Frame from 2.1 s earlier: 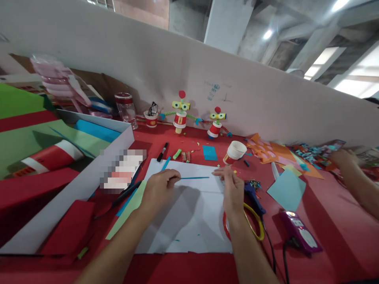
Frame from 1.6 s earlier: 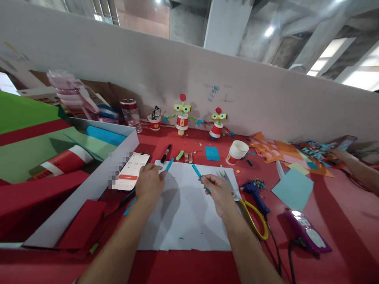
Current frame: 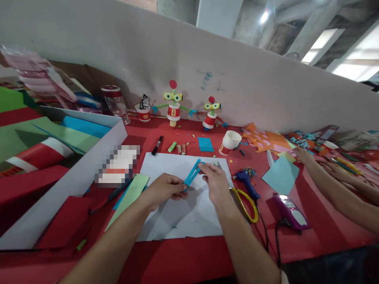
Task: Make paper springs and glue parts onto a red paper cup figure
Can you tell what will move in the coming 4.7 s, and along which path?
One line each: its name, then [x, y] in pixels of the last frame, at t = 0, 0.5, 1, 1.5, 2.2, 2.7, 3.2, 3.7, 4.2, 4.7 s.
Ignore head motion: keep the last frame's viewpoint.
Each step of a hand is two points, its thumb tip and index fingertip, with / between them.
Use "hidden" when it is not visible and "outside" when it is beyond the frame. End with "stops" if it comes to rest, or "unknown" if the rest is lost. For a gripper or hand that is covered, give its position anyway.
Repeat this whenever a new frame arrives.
blue paper strip: [194, 175] [194, 169] [193, 169] [203, 165] [195, 174] [197, 169] [196, 167] [203, 164] [189, 170] [191, 167]
blue paper strip: [191, 173] [180, 165] [171, 171] [173, 174] [169, 175] [166, 165] [174, 168] [170, 161] [170, 161] [173, 164]
left hand: [190, 187]/[188, 193] [185, 177]/[183, 177] [189, 177]/[187, 185] [187, 183]/[187, 188] [187, 184]/[187, 188] [178, 171]/[180, 175] [190, 179]/[184, 183] [182, 167]/[179, 173] [177, 161]/[184, 158] [183, 168]/[181, 172]
right hand: [200, 163]/[199, 166] [191, 168]/[191, 173] [189, 170]/[191, 173] [197, 166]/[198, 168] [211, 159]/[209, 162] [193, 165]/[190, 172] [191, 168]/[187, 169] [198, 162]/[198, 167] [181, 173]/[182, 174] [184, 174]/[185, 173]

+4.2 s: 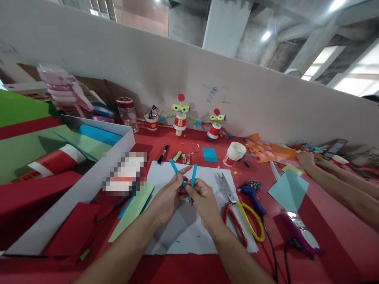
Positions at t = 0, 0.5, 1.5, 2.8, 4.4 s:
blue paper strip: [193, 181] [196, 177] [202, 174] [189, 183] [189, 183]
blue paper strip: [176, 171] [179, 174] [176, 179] [170, 175] [175, 187]
blue hot glue gun: [252, 196] [252, 196] [252, 196] [252, 196] [203, 206]
left hand: [183, 172]/[189, 169] [188, 179]/[186, 182] [192, 185]/[189, 185] [182, 177]/[180, 177] [178, 196]/[180, 193]
right hand: [187, 184]/[187, 185] [189, 185]/[190, 184] [194, 182]/[193, 180] [195, 186]/[194, 180] [199, 214]/[202, 222]

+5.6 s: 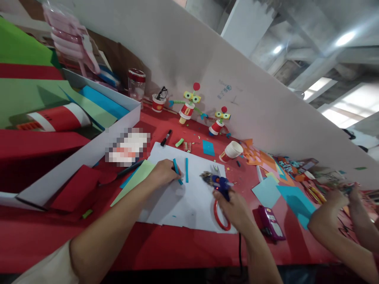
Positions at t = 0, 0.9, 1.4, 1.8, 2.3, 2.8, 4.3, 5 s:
blue paper strip: [187, 170] [192, 166] [204, 163] [201, 163] [208, 160] [203, 160] [200, 159] [199, 158]
blue paper strip: [178, 171] [163, 146] [176, 152] [181, 157] [179, 156] [181, 157] stops
left hand: [179, 177]/[182, 176] [176, 146]/[172, 148] [188, 156]/[184, 156] [192, 161]/[188, 162] [186, 159]/[186, 160] [191, 161]/[188, 162] [195, 163]/[189, 164] [194, 162]/[188, 163]

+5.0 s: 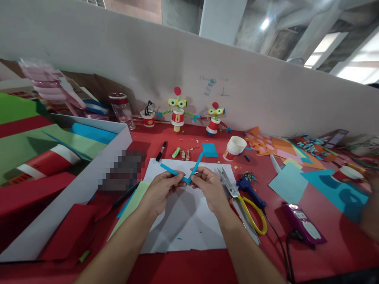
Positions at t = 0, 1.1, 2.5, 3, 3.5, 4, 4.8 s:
blue paper strip: [196, 166] [191, 164] [193, 162] [193, 163] [194, 162] [189, 164] [178, 165]
blue paper strip: [175, 173] [169, 174] [171, 174] [171, 174] [173, 174] [197, 183] [198, 171]
left hand: [187, 174]/[183, 175] [187, 179]/[183, 177] [187, 181]/[185, 177] [187, 181]/[185, 178] [187, 182]/[186, 178] [189, 181]/[184, 178] [185, 176]/[183, 176]
right hand: [191, 176]/[190, 171] [188, 178]/[187, 181] stops

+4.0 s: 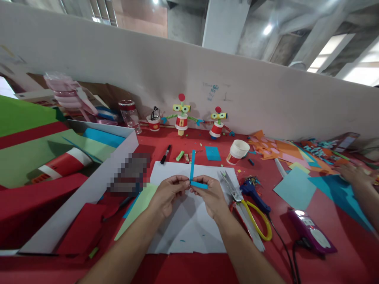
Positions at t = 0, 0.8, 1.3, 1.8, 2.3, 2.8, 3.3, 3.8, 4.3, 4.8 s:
blue paper strip: [192, 166] [182, 167] [178, 171] [175, 173] [172, 170] [173, 174] [187, 185] [200, 188] [206, 180] [199, 172]
blue paper strip: [200, 185] [201, 174] [200, 171] [199, 173] [194, 167] [196, 166] [196, 167] [190, 168] [187, 168] [179, 172]

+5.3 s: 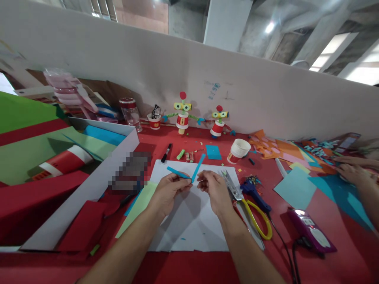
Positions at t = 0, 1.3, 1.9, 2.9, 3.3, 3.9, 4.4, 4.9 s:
blue paper strip: [198, 167] [191, 166] [181, 167] [184, 169] [196, 164] [200, 168] [200, 168] [197, 166]
blue paper strip: [178, 173] [201, 184] [200, 172] [181, 194] [186, 179] [180, 173] [188, 181] [182, 180]
right hand: [202, 172]/[199, 177] [190, 183]/[190, 182] [192, 180]/[192, 181] [192, 181]/[193, 181] [196, 176]/[198, 177] [193, 179]/[195, 180] stops

